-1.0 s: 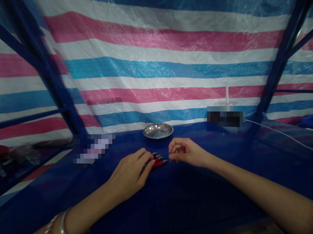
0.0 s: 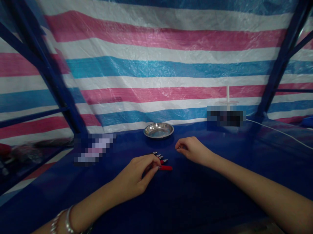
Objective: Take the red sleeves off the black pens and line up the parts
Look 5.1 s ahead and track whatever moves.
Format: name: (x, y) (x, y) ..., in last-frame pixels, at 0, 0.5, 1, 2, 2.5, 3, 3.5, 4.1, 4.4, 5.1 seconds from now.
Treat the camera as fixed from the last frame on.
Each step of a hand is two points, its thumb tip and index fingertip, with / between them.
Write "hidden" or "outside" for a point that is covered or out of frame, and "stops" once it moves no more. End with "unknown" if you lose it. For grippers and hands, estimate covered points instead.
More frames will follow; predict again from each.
red pen: (164, 168) (162, 175) stops
red pen: (162, 162) (162, 162) (157, 164) (161, 159) (161, 158) (161, 159) (161, 160) (161, 161) (161, 161) (163, 153)
silver pen tip: (165, 161) (165, 161) (165, 161) (169, 156) (169, 156) (170, 157) (170, 158) (170, 159) (170, 158) (172, 152)
left hand: (157, 168)/(161, 169) (150, 182)/(157, 179) (148, 170)/(151, 168) (152, 162)/(152, 164) (152, 163)/(154, 164) (152, 162)/(153, 163) (153, 163)/(154, 164) (154, 165)/(155, 167) (155, 164)/(156, 170) (153, 157)/(154, 160)
right hand: (180, 150)/(176, 151) (177, 154)/(175, 151) (172, 160)/(168, 156) (170, 156)/(170, 160) (171, 156)/(171, 159) (172, 159)/(171, 160) (172, 159)/(171, 161) (173, 160)/(175, 165) (173, 158)/(174, 164) (173, 153)/(173, 156)

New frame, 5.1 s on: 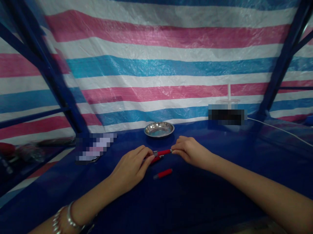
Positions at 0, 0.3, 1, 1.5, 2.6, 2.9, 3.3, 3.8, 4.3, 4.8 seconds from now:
red pen: (162, 153) (161, 155) (161, 155) (162, 155) (162, 155) (162, 155) (161, 156) (161, 153) (161, 169) (160, 170)
left hand: (152, 156)/(154, 159) (154, 158)/(154, 161) (152, 157)/(154, 160) (154, 160)/(155, 162) (153, 160)/(154, 163) (154, 160)/(155, 162) (153, 160)/(154, 162) (151, 158)/(153, 161) (154, 171)/(152, 174) (147, 165)/(146, 164)
right hand: (173, 152)/(173, 156) (172, 154)/(171, 158) (171, 158)/(171, 155) (168, 152)/(168, 152) (168, 151)/(170, 151) (168, 155)/(171, 151) (167, 151)/(170, 152) (170, 148)/(173, 146) (176, 150)/(172, 151) (178, 155)/(177, 156)

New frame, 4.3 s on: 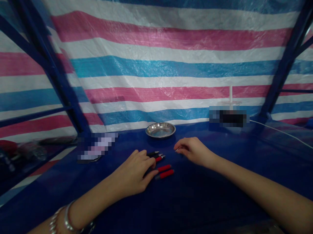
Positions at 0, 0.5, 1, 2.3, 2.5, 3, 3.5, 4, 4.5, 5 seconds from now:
red pen: (158, 159) (158, 159) (161, 158) (164, 158) (164, 158) (163, 155) stops
silver pen tip: (163, 157) (163, 157) (168, 155) (173, 156) (172, 156) (172, 152) stops
left hand: (157, 171)/(154, 174) (149, 165)/(148, 164) (153, 161)/(151, 163) (155, 160)/(156, 162) (156, 160)/(156, 164) (155, 159)/(156, 162) stops
right hand: (179, 150)/(175, 151) (180, 155)/(179, 156) (172, 151)/(172, 152) (173, 159)/(174, 158) (172, 159)/(173, 158) (172, 153)/(175, 160) (172, 151)/(176, 159) (172, 151)/(175, 158) (174, 153)/(173, 154) (174, 156)/(172, 153)

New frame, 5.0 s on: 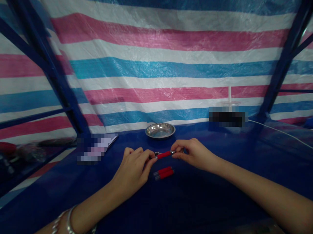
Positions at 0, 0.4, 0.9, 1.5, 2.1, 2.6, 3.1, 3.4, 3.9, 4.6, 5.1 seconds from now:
red pen: (163, 155) (163, 156) (160, 158) (161, 166) stops
black pen: (155, 156) (155, 156) (155, 156) (155, 156) (155, 156) (155, 156) (153, 159) (154, 158) (163, 157) stops
silver pen tip: hidden hidden hidden (160, 154) (160, 154) (160, 154) (161, 157) (161, 155) (171, 154) stops
left hand: (154, 159)/(155, 161) (155, 161)/(156, 163) (152, 161)/(152, 163) (151, 161)/(151, 163) (143, 160)/(147, 159) (143, 161)/(145, 158) (144, 161)/(144, 161) (144, 161)/(144, 163) (153, 162)/(155, 163) (154, 161)/(156, 162) (156, 163)/(157, 161)
right hand: (173, 156)/(172, 154) (172, 154)/(171, 154) (177, 148)/(173, 149) (178, 155)/(176, 156) (182, 158)/(177, 159) (179, 158)/(177, 158) (178, 158)/(177, 157) (176, 157)/(176, 157) (172, 154)/(171, 157) (171, 155)/(174, 161) (171, 154)/(174, 160)

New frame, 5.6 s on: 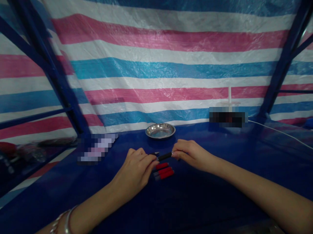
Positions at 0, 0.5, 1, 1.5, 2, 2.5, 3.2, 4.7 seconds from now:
left hand: (156, 162)/(157, 163) (156, 159)/(157, 161) (155, 159)/(155, 161) (155, 159)/(156, 161) (155, 160)/(156, 161) (155, 160)/(155, 162) (155, 161)/(155, 163) (155, 157)/(153, 170)
right hand: (172, 155)/(175, 160) (172, 152)/(176, 160) (173, 151)/(175, 158) (173, 152)/(173, 154) (174, 154)/(172, 152) (173, 153)/(171, 152) (173, 154)/(171, 153) (173, 154)/(174, 153)

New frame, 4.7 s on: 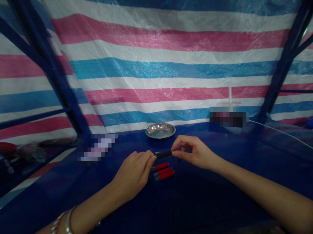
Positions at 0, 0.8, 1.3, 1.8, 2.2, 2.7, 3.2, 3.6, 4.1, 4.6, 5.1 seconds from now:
black pen: (163, 155) (163, 155) (163, 156) (162, 155) (157, 152) (157, 160) (155, 163) stops
left hand: (155, 157)/(153, 170) (155, 158)/(152, 171) (155, 159)/(152, 171) (154, 157)/(151, 170) (149, 156)/(149, 161) (149, 160)/(149, 164) (148, 163)/(149, 164) (148, 163)/(149, 165) (141, 157)/(143, 153) (140, 159)/(142, 157) (139, 160)/(140, 159)
right hand: (172, 154)/(173, 153) (173, 154)/(173, 152) (175, 154)/(173, 154) (176, 152)/(174, 154) (176, 151)/(173, 150) (178, 150)/(174, 149) (175, 156)/(174, 155) (178, 157)/(177, 157) (179, 159)/(177, 159) (180, 158)/(178, 158) (182, 157)/(178, 157)

